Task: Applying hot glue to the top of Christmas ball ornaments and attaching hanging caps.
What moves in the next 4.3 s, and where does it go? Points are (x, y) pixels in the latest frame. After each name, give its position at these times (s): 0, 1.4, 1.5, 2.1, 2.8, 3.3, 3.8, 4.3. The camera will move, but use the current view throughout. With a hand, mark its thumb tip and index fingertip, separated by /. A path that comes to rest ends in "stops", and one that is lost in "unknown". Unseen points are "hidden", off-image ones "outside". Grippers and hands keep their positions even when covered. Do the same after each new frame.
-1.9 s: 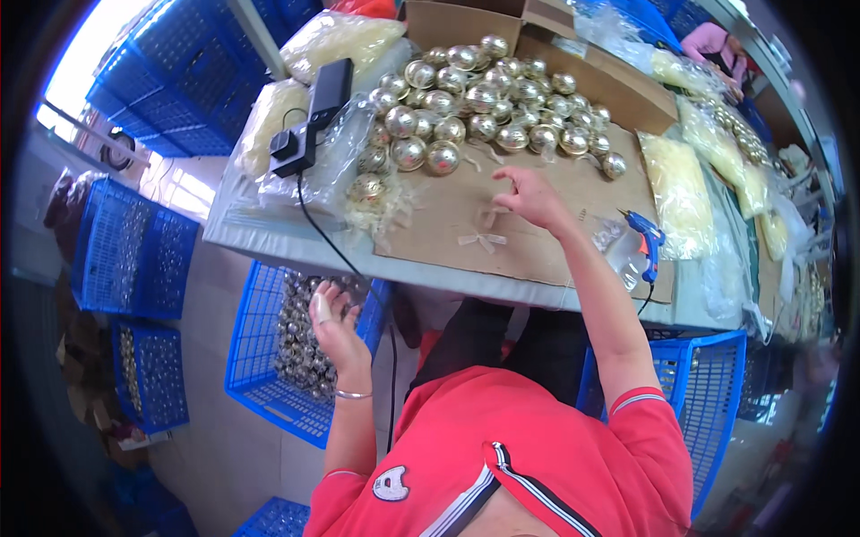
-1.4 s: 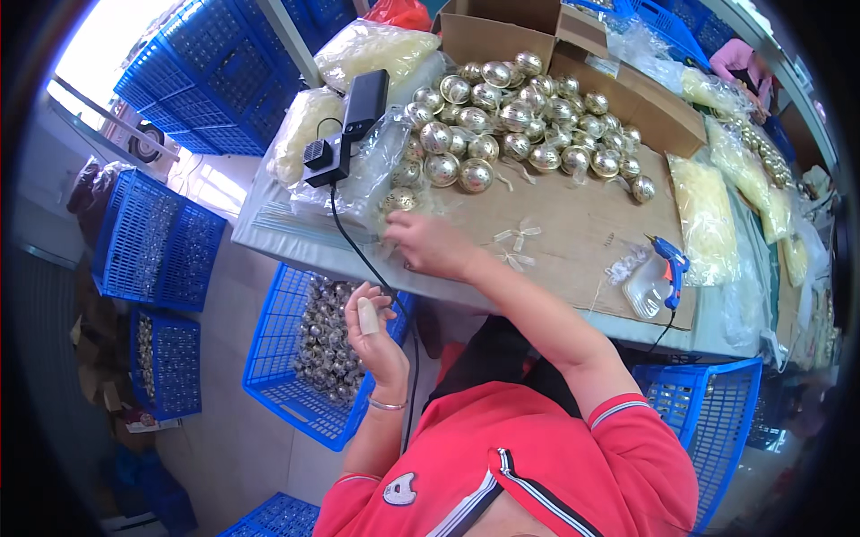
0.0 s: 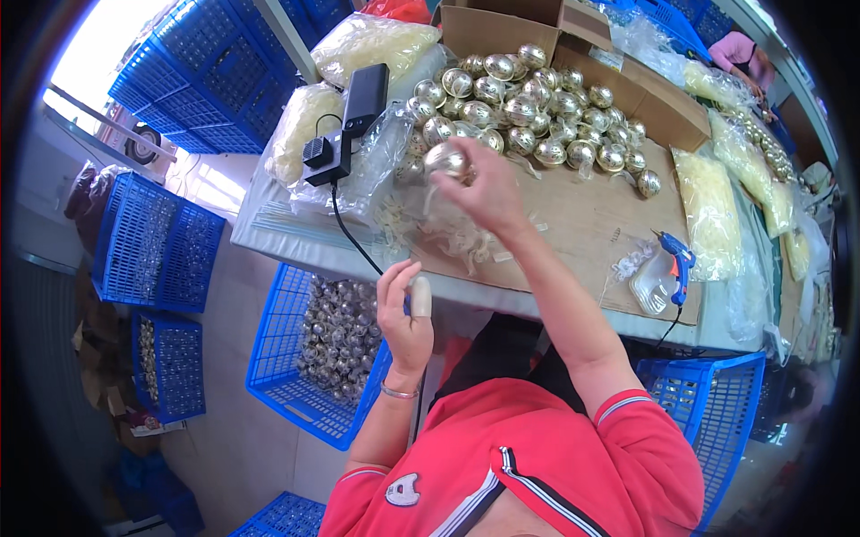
gold ball ornament: (446, 162) (549, 330) (558, 337) (564, 345) (557, 324) (558, 326) (559, 321) (531, 306)
left hand: (420, 283)/(416, 264) (518, 304)/(542, 302) (529, 312)/(549, 309) (554, 343)/(553, 322) (553, 336)/(562, 321) (560, 335)/(537, 275) (570, 321)/(536, 265) (551, 306)/(513, 246)
right hand: (435, 179)/(451, 143) (593, 291)/(595, 289) (588, 293)/(590, 291) (595, 310)/(596, 305) (603, 332)/(607, 326) (578, 331)/(587, 327) (579, 330)/(588, 325) (665, 283)/(672, 284)

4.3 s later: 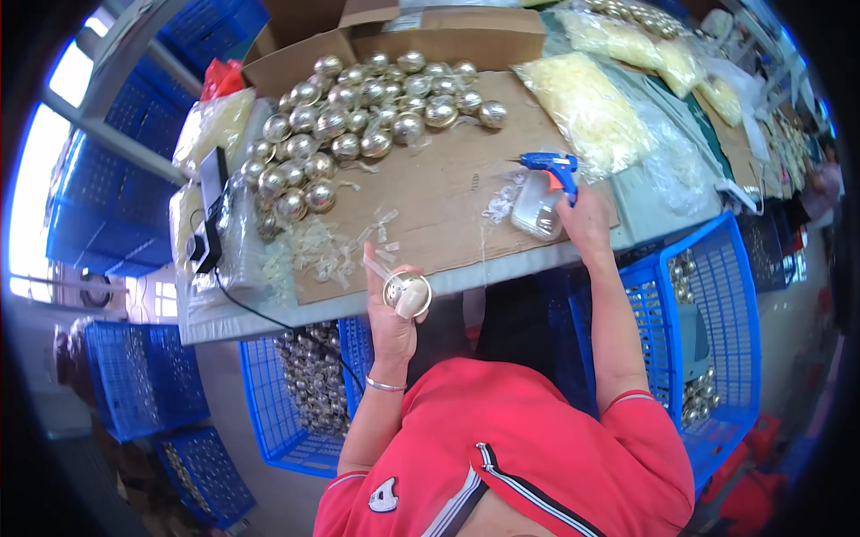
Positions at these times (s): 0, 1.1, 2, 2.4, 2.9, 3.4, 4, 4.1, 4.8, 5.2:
gold ball ornament: (406, 293) (392, 296) (378, 292) (373, 305) (351, 321) (357, 326) (350, 318) (345, 323) (351, 280) (380, 287)
blue hot glue gun: (555, 165) (457, 292) (550, 172) stops
sheer ribbon bow: (380, 222) (380, 222) (380, 222) (380, 222) (380, 222) (392, 230) (385, 209) (398, 193) (389, 260) (377, 274)
left hand: (420, 286)/(368, 247) (344, 288)/(344, 254) (334, 286)/(336, 255) (329, 298)/(331, 266) (303, 323)/(307, 291) (317, 321)/(316, 296) (310, 315)/(308, 285) (308, 321)/(304, 291) (303, 278)/(311, 241) (342, 284)/(337, 244)
right hand: (564, 199)/(575, 196) (452, 316)/(455, 305) (559, 200)/(558, 186) (573, 192)/(582, 187) (430, 203)/(433, 200) (409, 218)/(404, 216) (397, 200)/(398, 200) (409, 184)/(409, 187) (404, 256)/(395, 238) (387, 272)/(389, 253)

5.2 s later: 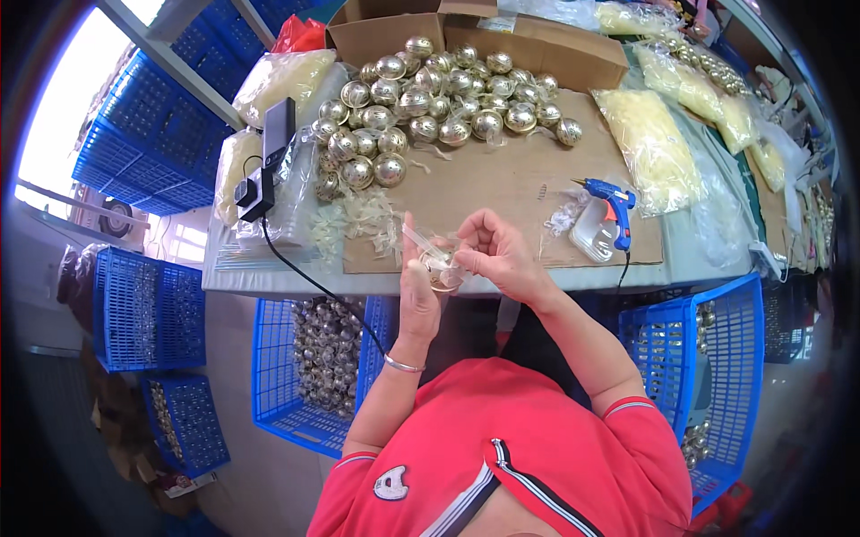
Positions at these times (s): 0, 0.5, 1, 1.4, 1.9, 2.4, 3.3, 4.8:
gold ball ornament: (442, 268) (438, 264) (312, 324) (282, 366) hidden hidden hidden hidden
gold ball ornament: (390, 170) (390, 170) (390, 170) (390, 170) (390, 170) (407, 174) (422, 259) (478, 298)
gold ball ornament: (392, 142) (392, 142) (392, 142) (392, 142) (392, 142) (392, 142) (460, 177) (444, 172)
sheer ribbon bow: (443, 255) (441, 245) (306, 311) hidden hidden hidden hidden hidden
left hand: (409, 257)/(405, 218) (422, 246)/(402, 215) (268, 319)/(267, 291) (259, 371)/(266, 356) (275, 331)/(284, 313) (373, 263)/(384, 243) (403, 239)/(423, 235) (469, 296)/(466, 281)
right hand: (455, 255)/(459, 237) (453, 254)/(459, 232) (480, 241)/(480, 231) (495, 219)/(496, 211) (430, 170)/(431, 162) (404, 191)/(419, 158) (459, 195)/(451, 161) (502, 253)/(497, 246)

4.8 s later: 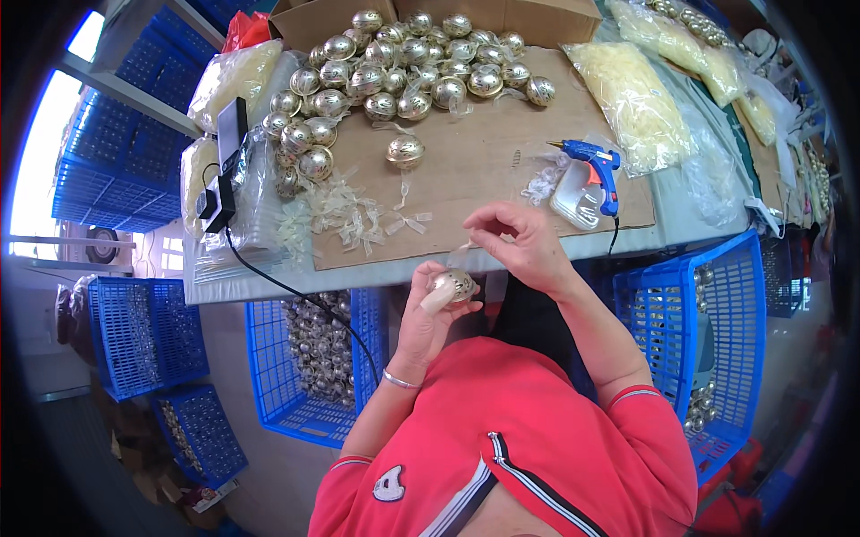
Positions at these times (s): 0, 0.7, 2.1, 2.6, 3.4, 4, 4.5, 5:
gold ball ornament: (453, 287) (448, 277) (432, 273) (431, 268) (437, 267) (385, 281) (378, 293) (374, 290)
blue hot glue gun: (595, 158) (595, 158) (633, 174) (510, 269) (508, 264) (597, 154) stops
sheer ribbon bow: (407, 222) (407, 222) (407, 222) (407, 222) (407, 222) (407, 222) (407, 222) (430, 225)
left hand: (446, 283)/(442, 267) (454, 282)/(417, 231) (379, 254)/(403, 218) (379, 250)/(399, 212) (385, 247)/(405, 210) (327, 275)/(345, 233) (324, 287)/(337, 248) (323, 283)/(340, 244)
right hand: (475, 235)/(468, 228) (472, 274)/(472, 259) (616, 214)/(620, 202) (499, 302)/(503, 299) (498, 296)/(498, 282) (605, 174)/(613, 171) (432, 231)/(430, 224) (453, 231)/(451, 224)

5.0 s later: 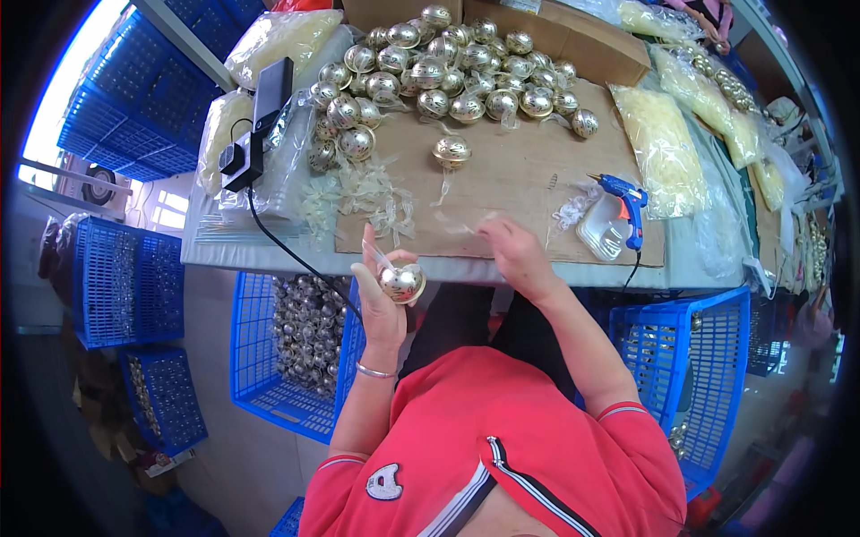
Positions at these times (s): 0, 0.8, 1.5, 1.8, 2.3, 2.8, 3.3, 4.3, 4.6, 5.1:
gold ball ornament: (400, 281) (457, 282) (399, 303) (250, 317) hidden hidden hidden hidden hidden hidden
gold ball ornament: (451, 152) (451, 152) (451, 152) (451, 152) (448, 151) (456, 188) (448, 232) (493, 284) stops
sheer ribbon bow: (466, 227) (464, 277) (410, 300) hidden hidden hidden hidden hidden hidden hidden
left hand: (351, 264)/(369, 228) (450, 263)/(439, 222) (378, 282)/(372, 246) (227, 340)/(250, 319) (460, 158)/(442, 123) (445, 162)/(454, 161) (426, 213)/(441, 206) (475, 278)/(485, 261) (490, 279)/(487, 240) (494, 268)/(471, 228)
right hand: (487, 237)/(487, 230) (481, 275)/(483, 279) (472, 271)/(477, 259) (490, 257)/(491, 249) (492, 293)/(491, 291) (530, 254)/(525, 229) (522, 253)/(516, 250) (527, 260)/(524, 249) (517, 277)/(513, 263) (513, 278)/(524, 261)

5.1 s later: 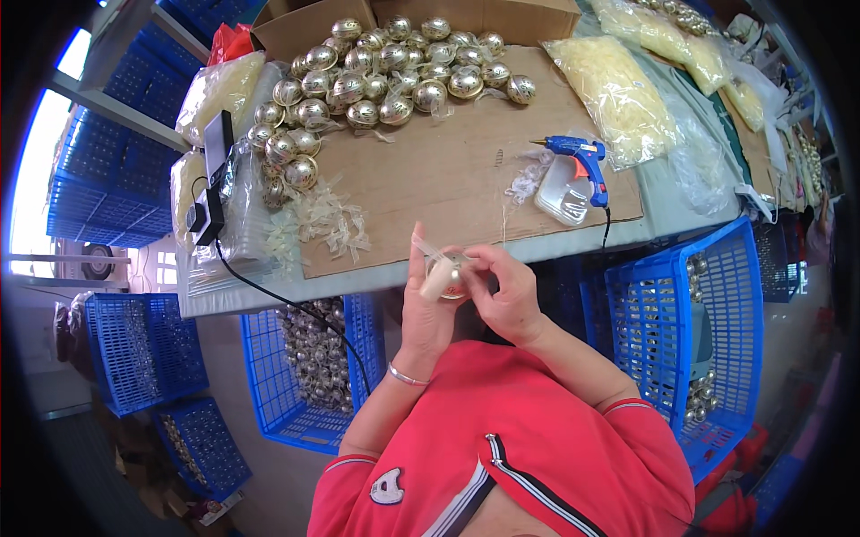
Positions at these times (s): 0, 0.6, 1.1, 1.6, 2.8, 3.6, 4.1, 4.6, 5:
gold ball ornament: (450, 275) (415, 269) (413, 267) hidden (348, 306) (347, 310) (348, 313) (359, 303) (364, 291)
blue hot glue gun: (580, 150) (581, 150) (525, 240) (482, 265) (574, 153) stops
sheer ribbon bow: hidden hidden hidden hidden hidden (351, 247) (370, 213) (406, 217) (404, 241)
left hand: (442, 265)/(419, 230) (404, 256)/(373, 219) (362, 255)/(381, 219) unknown
right hand: (464, 271)/(468, 253) (591, 186)/(599, 188) (513, 281)/(507, 272) (473, 295)/(475, 280) (586, 167)/(599, 165) (441, 209)/(436, 201) (403, 211)/(399, 209) (423, 196)/(424, 202) (424, 228)/(423, 228)

